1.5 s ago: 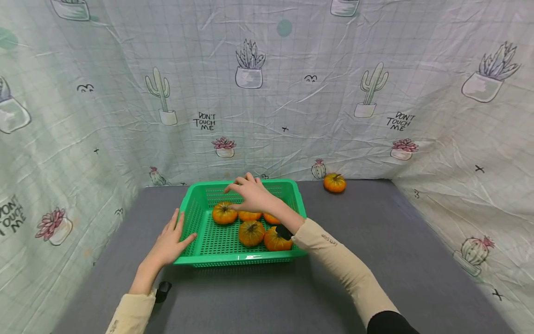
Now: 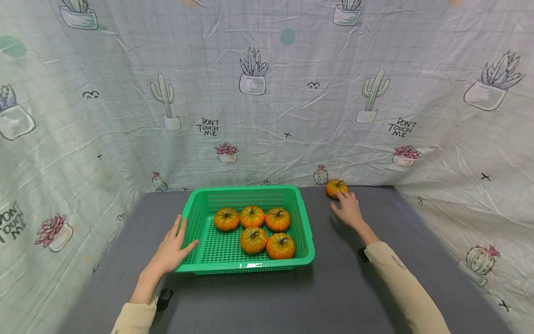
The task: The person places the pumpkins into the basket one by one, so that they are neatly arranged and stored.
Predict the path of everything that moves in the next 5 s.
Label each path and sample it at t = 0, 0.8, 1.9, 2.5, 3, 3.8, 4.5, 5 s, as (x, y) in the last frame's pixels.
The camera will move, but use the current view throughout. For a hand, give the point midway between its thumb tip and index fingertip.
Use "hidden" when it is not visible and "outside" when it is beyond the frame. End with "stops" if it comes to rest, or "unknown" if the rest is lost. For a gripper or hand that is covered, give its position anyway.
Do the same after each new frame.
small orange pumpkin: (336, 188) (336, 188) (334, 189) (333, 192) (333, 193) (334, 195) (329, 194) (324, 194)
right hand: (331, 200) (340, 187) (334, 190) (332, 190) (333, 193) (333, 197) (328, 195) (322, 195)

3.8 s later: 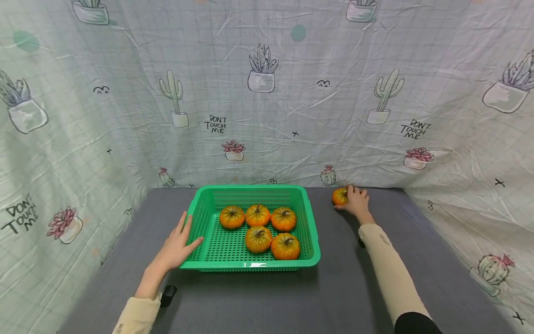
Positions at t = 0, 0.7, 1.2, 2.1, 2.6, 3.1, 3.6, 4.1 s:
small orange pumpkin: (341, 197) (337, 195) (331, 195) (322, 198) (311, 199) (298, 201) (279, 204) (255, 208)
right hand: (340, 199) (336, 196) (329, 196) (317, 198) (306, 198) (292, 201) (271, 205) (246, 210)

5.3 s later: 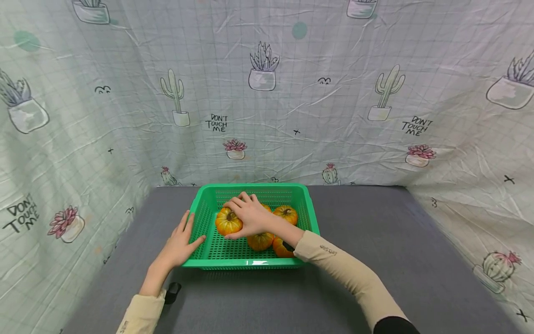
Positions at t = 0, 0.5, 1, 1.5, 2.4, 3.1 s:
small orange pumpkin: (229, 221) (230, 226) (231, 231) (232, 234) (231, 239) (231, 240)
right hand: (222, 222) (223, 229) (225, 233) (226, 235) (226, 240) (228, 238)

